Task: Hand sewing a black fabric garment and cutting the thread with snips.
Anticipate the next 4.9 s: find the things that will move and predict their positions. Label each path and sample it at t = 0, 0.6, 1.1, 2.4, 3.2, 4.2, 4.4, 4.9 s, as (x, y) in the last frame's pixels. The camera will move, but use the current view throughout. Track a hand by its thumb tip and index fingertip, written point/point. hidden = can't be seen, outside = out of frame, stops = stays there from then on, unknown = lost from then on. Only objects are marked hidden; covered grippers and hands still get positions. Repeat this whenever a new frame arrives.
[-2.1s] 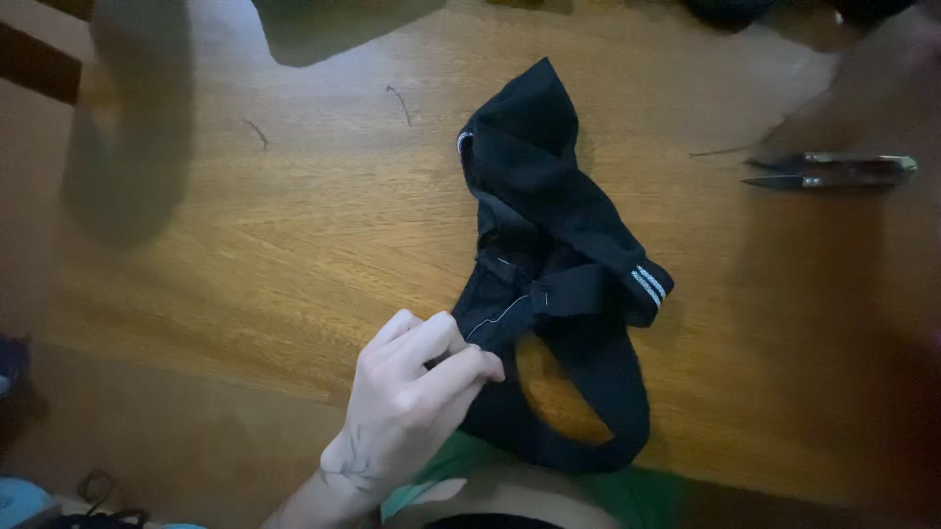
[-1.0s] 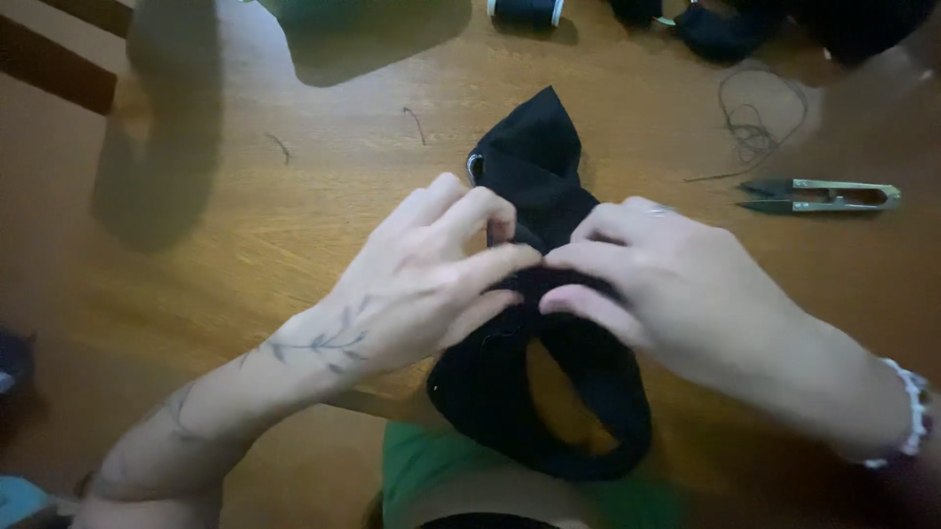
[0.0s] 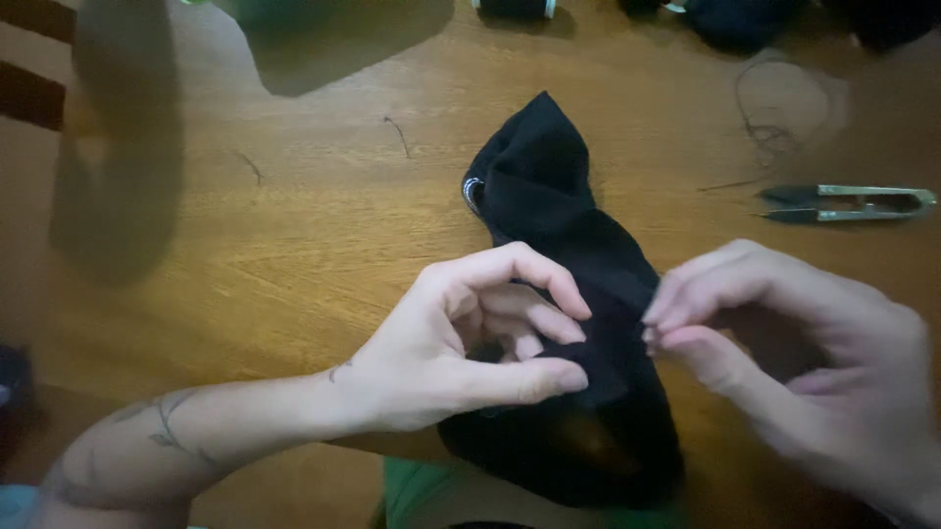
left hand: (577, 385)/(575, 321) (571, 367)/(561, 317) (584, 371)/(601, 332) (585, 394)/(587, 388) (581, 390)/(581, 387) (554, 358)/(557, 358) (560, 367)/(558, 367) (577, 390)/(574, 384)
right hand: (667, 334)/(667, 337) (738, 352)/(734, 346) (732, 349)/(723, 342) (587, 405)/(591, 396) (585, 403)/(593, 395) (617, 379)/(615, 362) (644, 365)/(633, 340) (587, 387)/(599, 376)

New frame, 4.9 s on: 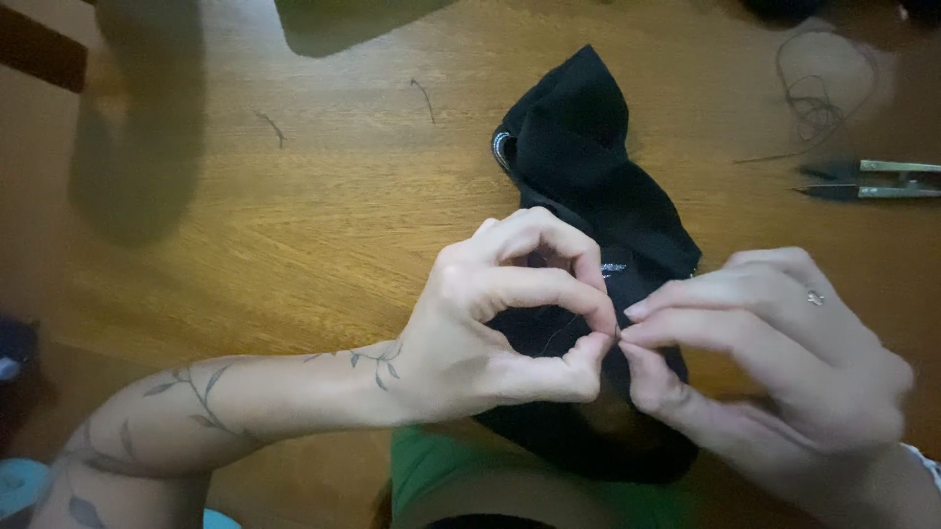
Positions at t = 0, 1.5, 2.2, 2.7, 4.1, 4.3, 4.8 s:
black fabric garment with silver trim: (610, 264) (601, 266) (596, 283) (589, 275) (616, 272) (621, 277) (622, 266)
left hand: (612, 347)/(611, 338) (614, 342)/(612, 316) (566, 267)/(571, 273) (568, 242)/(566, 243) (595, 314)/(614, 314) (601, 325)/(601, 269) (619, 369)/(632, 318)
right hand: (623, 344)/(636, 333) (639, 335)/(639, 314) (692, 316)/(697, 316) (794, 278)/(776, 270) (659, 338)/(641, 301) (675, 329)/(658, 334) (686, 349)/(677, 359)

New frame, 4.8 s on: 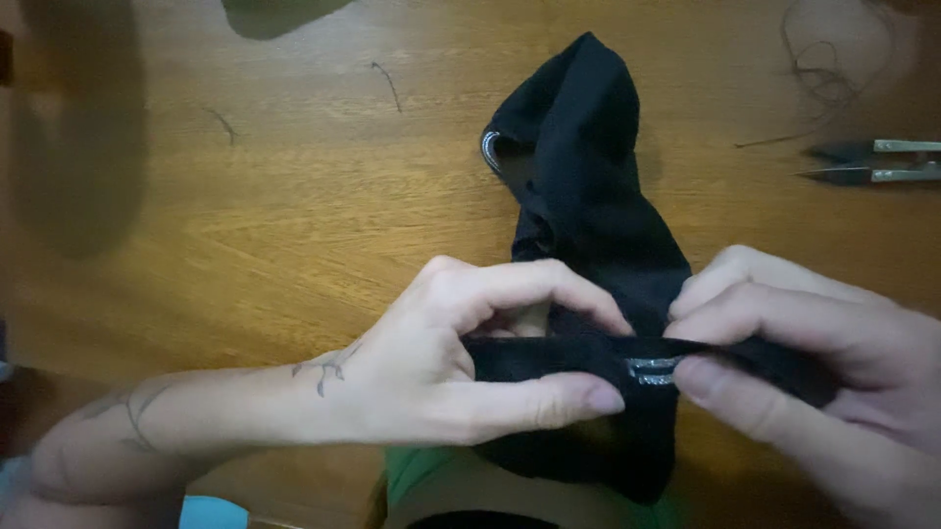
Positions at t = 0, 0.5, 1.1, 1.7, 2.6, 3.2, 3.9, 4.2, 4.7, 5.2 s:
black fabric garment with silver trim: (610, 279) (602, 279) (592, 276) (586, 275) (627, 248) (622, 229) (621, 238) (614, 236) (605, 232) (591, 208)
sewing needle with black thread: (823, 85) (823, 85) (823, 85) (823, 85) (823, 85) (823, 85) (823, 85) (821, 92) (808, 91) (735, 178)
left hand: (606, 404)/(620, 343) (594, 375)/(604, 360) (588, 405)/(599, 360) (593, 437)/(601, 381) (586, 366)/(572, 365) (590, 361)/(572, 357) (588, 352)/(583, 346) (591, 350)/(582, 340) (604, 353)/(596, 332) (597, 346)/(599, 321)
right hand: (682, 371)/(672, 378) (667, 385)/(648, 374) (709, 362)/(686, 379) (668, 374)/(646, 382) (861, 210)/(907, 120) (826, 175)/(833, 164) (848, 149)/(863, 168) (814, 167)/(841, 132) (844, 183)/(797, 153) (649, 411)/(622, 396)

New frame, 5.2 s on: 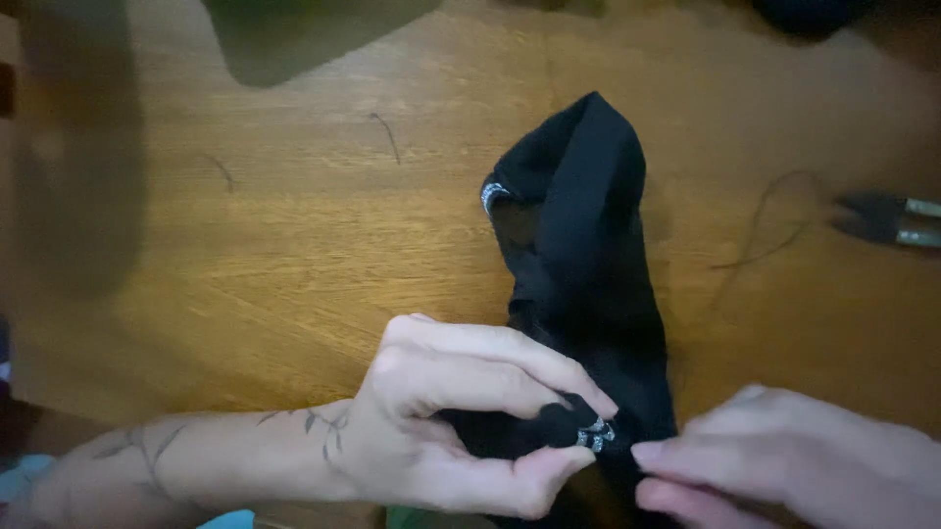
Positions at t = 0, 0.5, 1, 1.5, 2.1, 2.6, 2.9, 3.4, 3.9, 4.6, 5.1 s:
black fabric garment with silver trim: (588, 301) (592, 317) (596, 318) (594, 317) (591, 319) (591, 319) (588, 317) (593, 346) (599, 355) stops
sewing needle with black thread: (750, 250) (736, 275) (738, 277) (737, 278) (732, 283) (736, 272) (741, 236) (746, 193) (758, 201) stops
left hand: (589, 459)/(592, 431) (601, 468)/(593, 451) (605, 472)/(594, 453) (596, 470)/(594, 444) (597, 461)/(589, 426) (597, 460)/(584, 429) (592, 444)/(560, 420) (591, 482)/(577, 449) (607, 497)/(594, 455) (592, 464)/(549, 437) (587, 463)/(550, 433)
right hand: (651, 488)/(623, 469) (633, 455)/(722, 512) (620, 457)/(732, 528) (639, 481)/(634, 479) (649, 481)/(630, 436) (702, 527)/(686, 490) unknown

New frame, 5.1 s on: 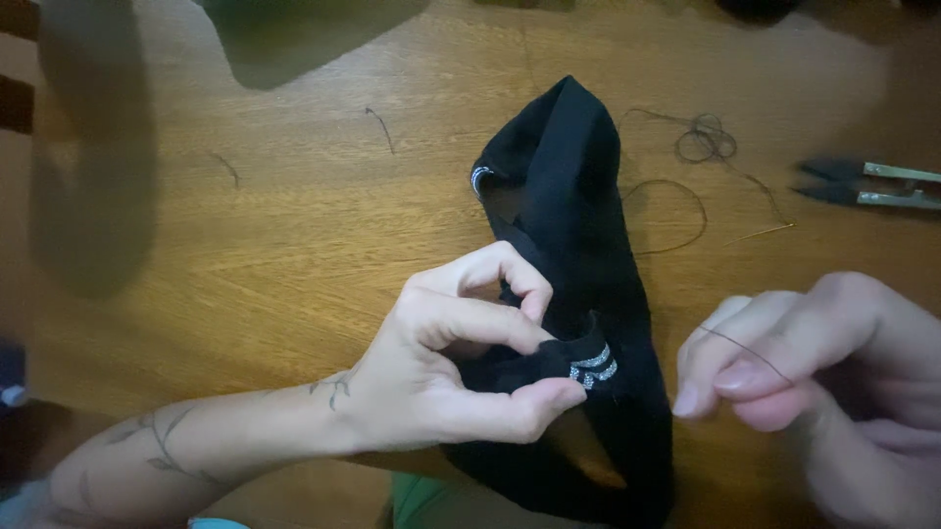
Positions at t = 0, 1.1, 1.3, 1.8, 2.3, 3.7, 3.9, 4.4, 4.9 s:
left hand: (575, 398)/(540, 373) (525, 346)/(423, 357) (516, 295)/(452, 338) (531, 309)/(443, 337) (522, 273)/(461, 316) (549, 338)/(453, 306) (549, 344)/(427, 313) (535, 445)/(517, 453) (496, 500)/(519, 474)
right hand: (761, 387)/(738, 387) (711, 411)/(686, 418) (682, 410)/(673, 418) (659, 405)/(654, 425) (693, 348)/(685, 360) (743, 373)/(703, 362) (737, 387)/(696, 374) (650, 456)/(667, 376) (695, 500)/(619, 481)

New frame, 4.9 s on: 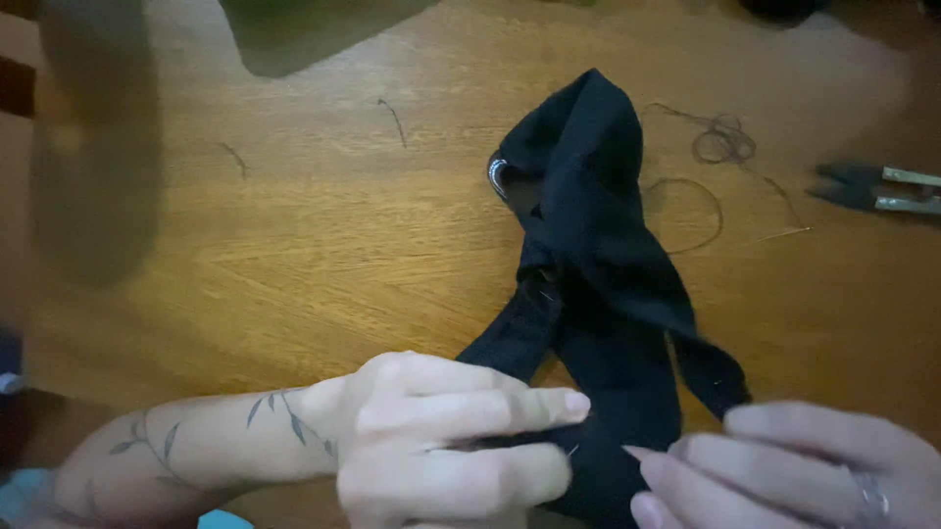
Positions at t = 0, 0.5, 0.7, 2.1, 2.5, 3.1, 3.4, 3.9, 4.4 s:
black fabric garment with silver trim: (603, 294) (595, 297) (597, 296) (589, 285) (582, 277) stops
sewing needle with black thread: (731, 154) (731, 154) (731, 154) (733, 162) (709, 233) (640, 442) (635, 442) (631, 439) (618, 449)
left hand: (519, 507)/(536, 478) (528, 495)/(548, 481) (503, 499)/(536, 470) (575, 422)/(432, 391) (588, 449)/(441, 399) (590, 455)/(457, 398) (589, 454)/(460, 400) (589, 454)/(461, 398) (595, 460)/(470, 404)
right hand: (704, 506)/(630, 486) outside/(658, 486) (706, 515)/(619, 488) (770, 233)/(801, 248) unknown

